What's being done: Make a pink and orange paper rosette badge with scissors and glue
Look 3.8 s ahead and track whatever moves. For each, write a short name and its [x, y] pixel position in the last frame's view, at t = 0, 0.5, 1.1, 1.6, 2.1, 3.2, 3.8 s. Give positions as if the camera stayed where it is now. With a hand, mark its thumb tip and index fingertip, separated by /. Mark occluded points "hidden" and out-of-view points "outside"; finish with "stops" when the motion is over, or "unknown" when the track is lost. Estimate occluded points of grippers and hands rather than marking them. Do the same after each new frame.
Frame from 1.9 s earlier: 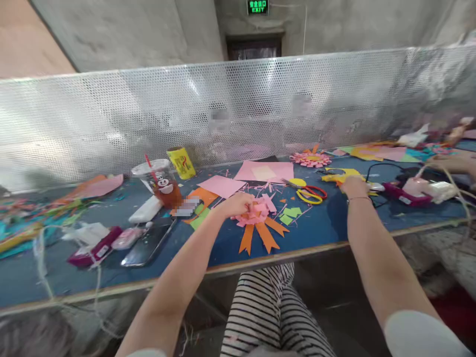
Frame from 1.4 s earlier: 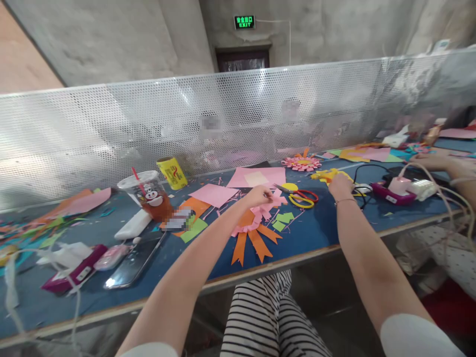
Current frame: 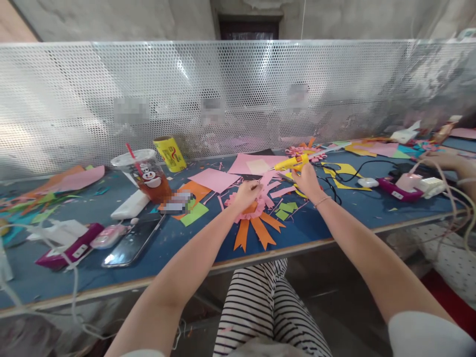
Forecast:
yellow hot glue gun: [294, 164] [294, 163] [302, 166] [305, 179] stops
left hand: [262, 186]/[257, 195] [261, 185]/[256, 194] [256, 179]/[257, 182] [259, 184]/[256, 183] [262, 186]/[260, 185] [265, 187]/[267, 188] [267, 190]/[270, 190]
right hand: [293, 170]/[295, 167] [295, 172]/[296, 168] [301, 173]/[310, 169] [270, 192]/[263, 187] [266, 192]/[263, 193] [267, 184]/[273, 182] [268, 184]/[269, 182]

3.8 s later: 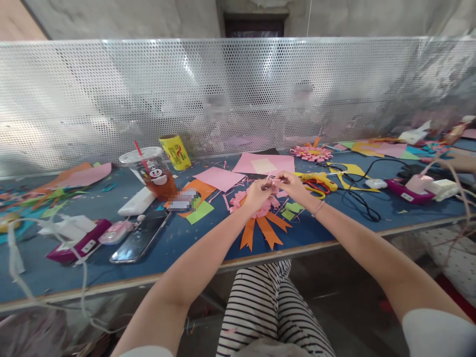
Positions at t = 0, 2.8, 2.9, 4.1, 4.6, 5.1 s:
yellow hot glue gun: [314, 178] hidden [302, 157] [284, 168] [285, 164] [296, 170]
small pink paper strip: [273, 182] [258, 180] [260, 180] [261, 182] [264, 181] [260, 179]
left hand: [274, 189]/[277, 189] [260, 181]/[257, 182] [262, 181]/[259, 183] [261, 182]/[260, 183] [262, 183]/[261, 184] [261, 180]/[256, 180]

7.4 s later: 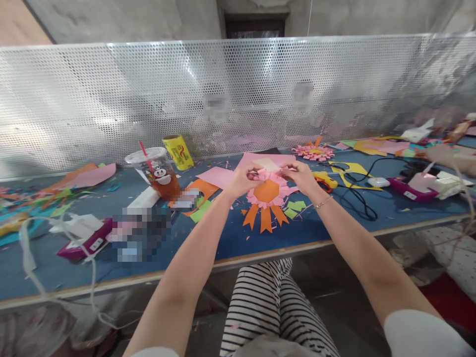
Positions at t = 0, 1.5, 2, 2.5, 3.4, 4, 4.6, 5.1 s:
yellow hot glue gun: [323, 179] [323, 179] [323, 179] [323, 179] [323, 179] [323, 179] [318, 177] [317, 163]
pink and orange paper rosette with ribbon tails: [266, 190] [268, 189] [268, 190] [267, 186] [263, 159] [260, 157] [250, 183] [239, 189]
left hand: [262, 183]/[264, 170] [265, 181]/[264, 167] [265, 180]/[263, 168] [263, 178]/[263, 163] [256, 176]/[262, 177] [252, 173]/[257, 175] [246, 175]/[243, 175] [240, 183]/[235, 181]
right hand: [281, 171]/[281, 168] [279, 171]/[275, 169] [279, 170]/[274, 170] [279, 174]/[274, 165] [273, 185]/[268, 173] [279, 181]/[279, 161] [319, 182]/[325, 181] [319, 176]/[319, 171]

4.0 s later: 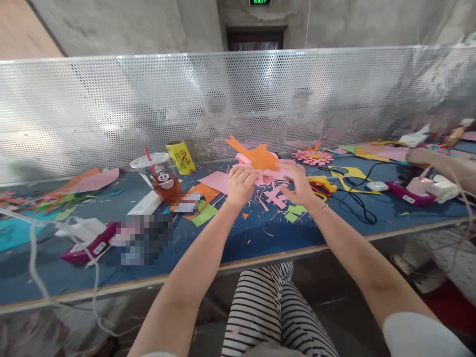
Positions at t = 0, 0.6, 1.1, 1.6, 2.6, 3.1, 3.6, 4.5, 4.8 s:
yellow hot glue gun: [320, 182] [318, 181] [316, 167] [296, 175] [304, 162] [292, 170] [289, 165] [293, 166] [293, 166]
pink and orange paper rosette with ribbon tails: [261, 163] [251, 188] [240, 194] [246, 191] [242, 202] stops
small pink paper strip: hidden hidden hidden hidden hidden [265, 184] [252, 178] stops
left hand: [253, 177]/[258, 180] [247, 180]/[245, 179] [241, 188]/[236, 186] [243, 184]/[241, 186] [244, 174]/[243, 172] [272, 183]/[271, 186] [260, 179]/[257, 180] stops
right hand: [279, 186]/[279, 166] [319, 186]/[324, 185] [319, 181]/[318, 176] [296, 191]/[300, 190] [293, 176]/[295, 175] [283, 185]/[286, 184] [286, 179]/[288, 169] [293, 174]/[300, 169] [294, 173]/[300, 167]

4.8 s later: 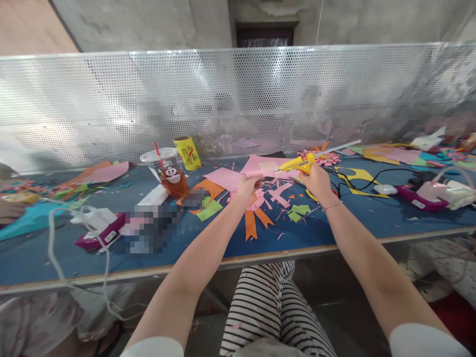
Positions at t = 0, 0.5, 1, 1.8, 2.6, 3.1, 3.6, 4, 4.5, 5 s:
yellow hot glue gun: [299, 165] [297, 166] [299, 164] [305, 164] [313, 183] stops
small pink paper strip: [258, 175] [257, 173] [259, 174] [257, 174] [272, 183] [275, 180] [277, 180] stops
left hand: [264, 176]/[262, 176] [262, 175]/[259, 174] [264, 176]/[262, 177] [264, 176]/[262, 177] [276, 188]/[274, 187] [274, 184]/[273, 183] [275, 185]/[277, 183] [279, 186]/[279, 183] stops
right hand: [299, 172]/[306, 167] [298, 174]/[303, 168] [300, 173]/[305, 167] [302, 171]/[312, 166] [283, 188]/[281, 188] [277, 186]/[281, 187] [278, 183]/[282, 185] [278, 182]/[283, 184] [279, 182]/[281, 178] [279, 180]/[279, 180]

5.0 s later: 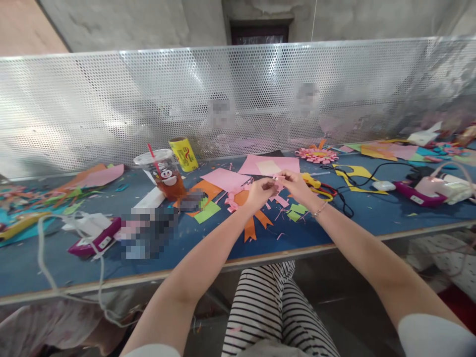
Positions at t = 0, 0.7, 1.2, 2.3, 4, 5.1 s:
yellow hot glue gun: [312, 181] [312, 181] [303, 178] [298, 161] [307, 176] [312, 177]
small pink paper strip: [277, 180] [279, 179] [258, 173] [253, 176] [264, 177] [280, 171]
left hand: [279, 187]/[278, 186] [279, 187]/[276, 184] [264, 178]/[263, 180] [253, 180]/[251, 183] [264, 184]/[263, 171] unknown
right hand: [278, 180]/[277, 179] [281, 174]/[282, 174] [307, 183]/[317, 182] [293, 175]/[300, 168] [300, 174]/[305, 167] [283, 176]/[286, 174]

